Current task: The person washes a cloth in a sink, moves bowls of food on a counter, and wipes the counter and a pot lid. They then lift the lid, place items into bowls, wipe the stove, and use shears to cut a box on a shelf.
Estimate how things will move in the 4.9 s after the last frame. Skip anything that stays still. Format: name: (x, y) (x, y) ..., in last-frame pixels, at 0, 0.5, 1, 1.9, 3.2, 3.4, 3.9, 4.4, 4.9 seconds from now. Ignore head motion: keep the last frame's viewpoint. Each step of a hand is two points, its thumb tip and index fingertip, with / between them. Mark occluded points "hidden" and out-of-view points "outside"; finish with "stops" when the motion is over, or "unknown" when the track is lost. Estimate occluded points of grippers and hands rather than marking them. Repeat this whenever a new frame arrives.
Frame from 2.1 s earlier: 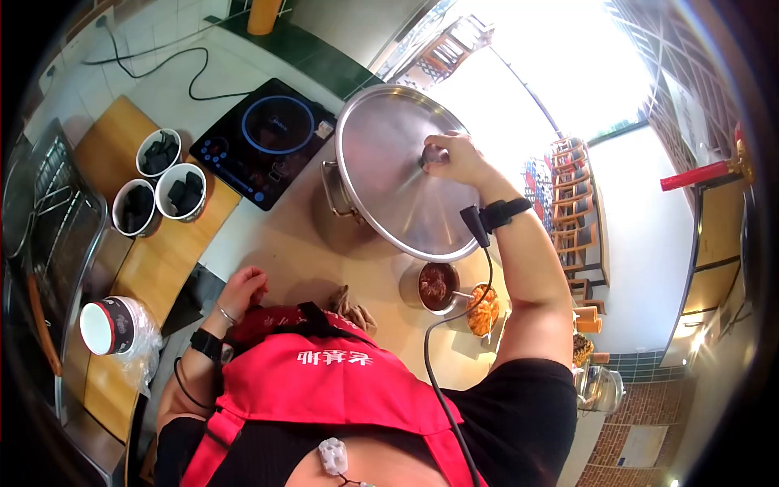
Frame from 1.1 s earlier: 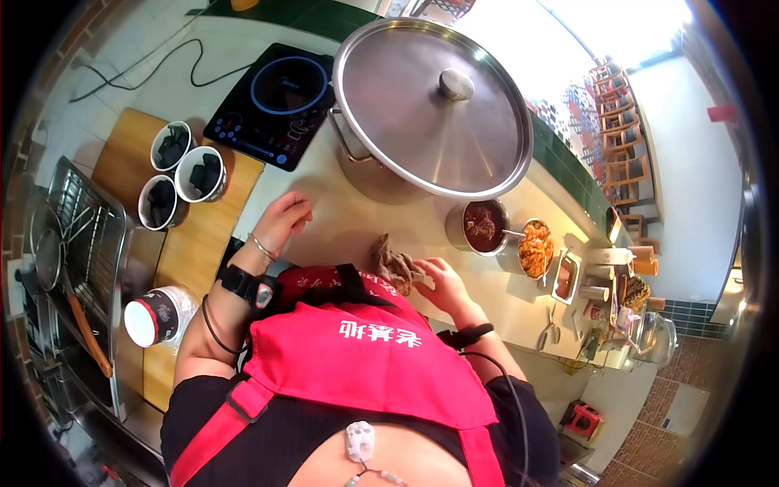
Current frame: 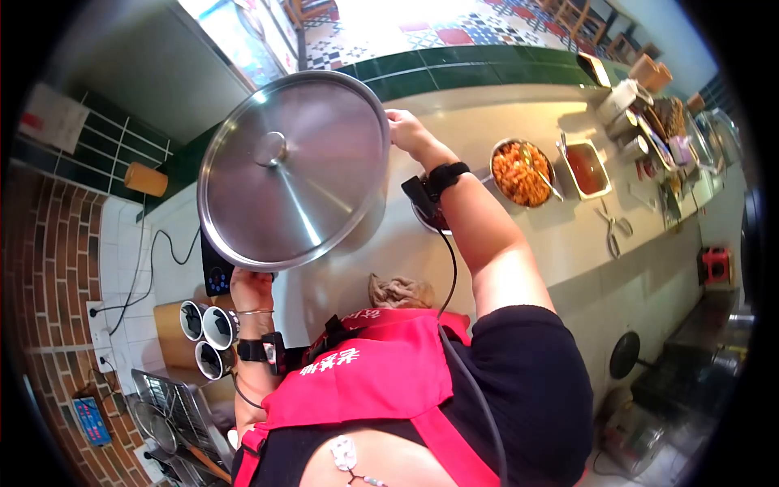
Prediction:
steel pot lid: (293, 168) (290, 173) (275, 182) (253, 195) (235, 203) stops
large steel stockpot: (335, 219) (316, 206) (315, 228) (291, 244) (254, 260) stops
brown cleaning cloth: (400, 292) (400, 292) (400, 292) (400, 292) (388, 286) (370, 289) hidden hidden hidden
left hand: (242, 257)/(247, 252) (240, 257)/(241, 243) (224, 252)/(232, 244) (213, 260)/(220, 261) (265, 309)/(270, 310) (266, 308)/(270, 309) (251, 343)/(256, 341) (256, 359)/(259, 357) (268, 384)/(271, 381)
right hand: (375, 117)/(370, 117) (363, 99)/(356, 104) (354, 105)/(345, 115) (329, 115)/(324, 120) (374, 304)/(363, 287) (344, 308)/(331, 294) (312, 324)/(306, 317) (328, 323)/(325, 316) (304, 337)/(300, 334)

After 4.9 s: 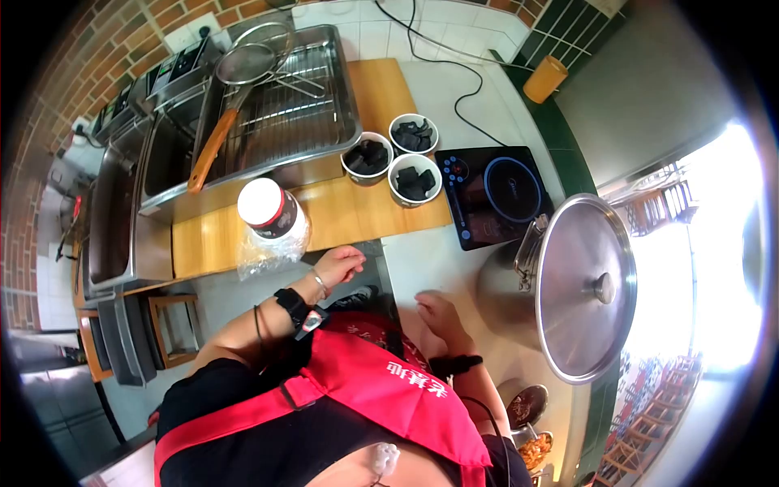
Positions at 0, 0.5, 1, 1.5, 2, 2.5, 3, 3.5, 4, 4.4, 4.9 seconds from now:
paper bowl of black tofu: (415, 179) (415, 179) (415, 179) (404, 211) (385, 226) (385, 228) (402, 213) (479, 174) (496, 176) (494, 184) (498, 188)
paper bowl of black tofu: (413, 134) (413, 134) (411, 131) (419, 156) (416, 177) (418, 178) (437, 172) (522, 180) (536, 186) (537, 193) (535, 194)
paper bowl of black tofu: (368, 158) (368, 158) (368, 158) (363, 174) (359, 176) (360, 179) (382, 166) (491, 137) (509, 145) (508, 152) (510, 155)
left hand: (361, 256)/(364, 258) (319, 264)/(323, 262) (260, 275)/(264, 274) (251, 267)/(255, 267) (263, 256)/(268, 255) (273, 249)/(277, 250) (272, 247)/(276, 247) (271, 252)/(275, 251) (266, 259)/(269, 258) stops
right hand: (421, 301)/(420, 293) (414, 182)/(413, 168) (399, 157)/(388, 152) (394, 182)/(385, 175) (382, 194)/(378, 188) (384, 196)/(381, 190) (410, 181)/(406, 174) (500, 157)/(499, 154) (517, 159)/(516, 161) (516, 166)/(516, 169) (412, 116)/(409, 124)

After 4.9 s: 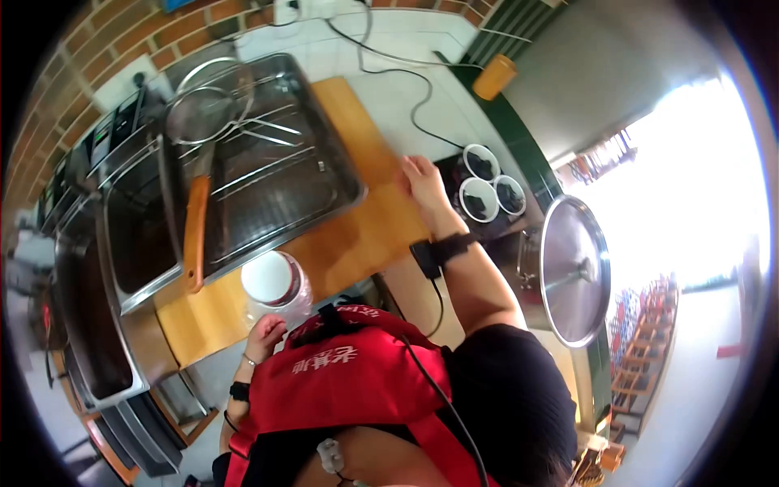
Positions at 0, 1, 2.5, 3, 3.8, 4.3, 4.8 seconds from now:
steel tray with wire rack: (262, 168) (272, 158) (379, 137) (362, 128) (356, 128) (350, 132) (350, 132)
mesh strainer with wooden handle: (202, 158) (214, 156) (343, 129) (327, 117) stops
wire skimmer with metal handle: (219, 93) (233, 91) (353, 90) (335, 81) stops
left hand: (283, 323)/(283, 321) (277, 345)/(277, 342) (288, 320)/(289, 320) (287, 316)/(289, 317) (288, 312)/(291, 315) (292, 311)/(293, 313) (293, 321)/(296, 320)
right hand: (405, 156)/(401, 163) (354, 201)/(347, 204) (448, 166)/(443, 171) (429, 141)/(419, 148) (396, 162)/(402, 168) (398, 161)/(398, 172) (457, 254)/(472, 246)

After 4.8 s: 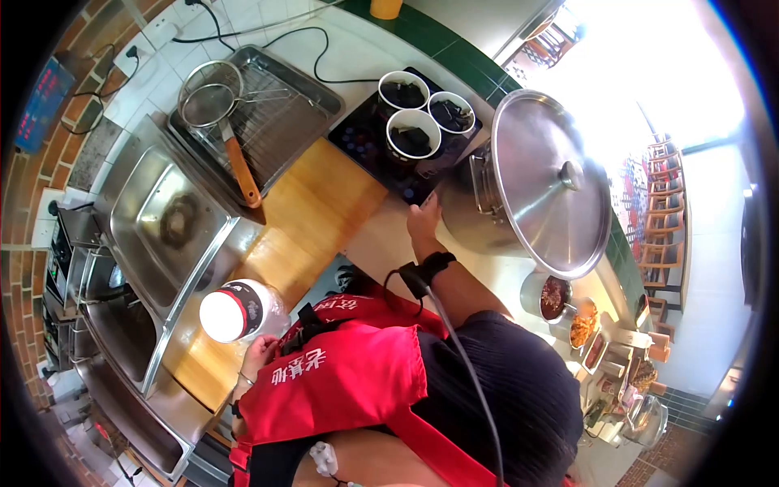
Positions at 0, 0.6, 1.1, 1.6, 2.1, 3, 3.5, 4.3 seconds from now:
left hand: (275, 339)/(278, 337) (277, 340)/(279, 336) (268, 343)/(272, 337) (342, 244)/(343, 240) (356, 103)/(357, 100) (360, 118)/(356, 103) stops
right hand: (415, 201)/(430, 185) (418, 180)/(429, 173) (420, 175)/(427, 170) (413, 178)/(428, 170) stops

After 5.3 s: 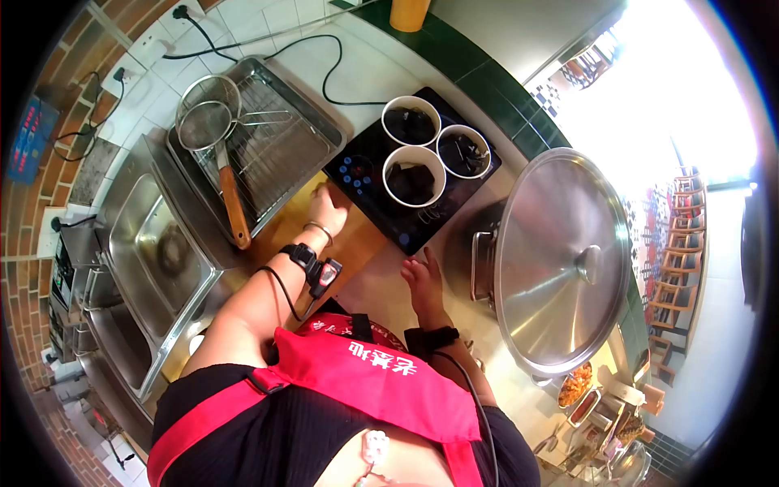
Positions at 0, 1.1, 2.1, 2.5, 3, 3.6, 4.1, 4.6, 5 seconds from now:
left hand: (347, 199)/(334, 184) (346, 210)/(341, 197) (396, 257)/(394, 245) (408, 277)/(407, 270) (414, 296)/(414, 291) (434, 323)/(434, 315) (429, 320)/(429, 313) (433, 309)/(439, 306) (477, 275)/(486, 270)
right hand: (415, 261)/(424, 247) (408, 263)/(420, 244) (425, 319)/(420, 307) (428, 356)/(425, 345) (461, 374)/(457, 363) (505, 376)/(500, 365) (502, 373)/(498, 362) (510, 377)/(505, 366) (560, 358)/(561, 344)

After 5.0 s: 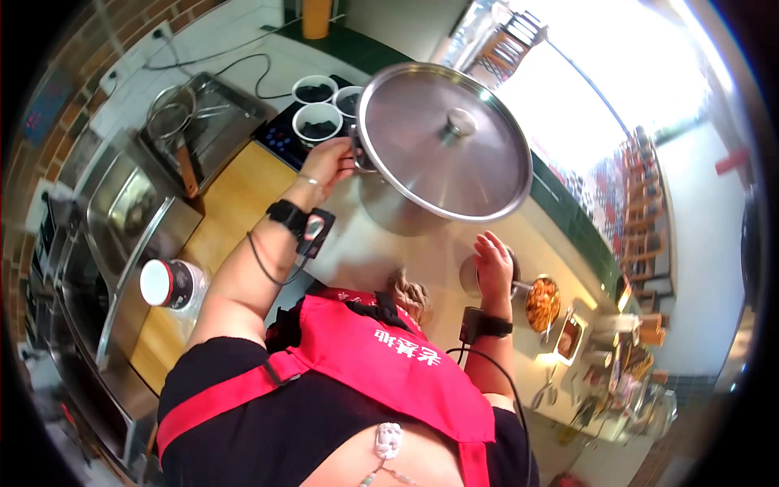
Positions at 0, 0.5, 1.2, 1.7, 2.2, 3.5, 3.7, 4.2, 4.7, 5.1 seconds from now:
brown cleaning cloth: (410, 296) (410, 296) (410, 296) (403, 287) (387, 260) (588, 298) (595, 243) (554, 177) (535, 161) (550, 180)
left hand: (350, 138)/(359, 138) (358, 136)/(360, 145) (354, 135)/(360, 134) (348, 124)/(356, 125) (278, 207)/(281, 208) (396, 290)/(385, 256) (406, 305)/(383, 254) unknown
right hand: (490, 241)/(487, 230) (519, 191)/(515, 184) (494, 258)/(488, 250) (411, 307)/(416, 280) (390, 273)/(399, 251) (604, 309)/(603, 293) (607, 242)/(608, 233) (561, 172)/(563, 170) (545, 171)/(541, 163) (554, 183)/(554, 183)

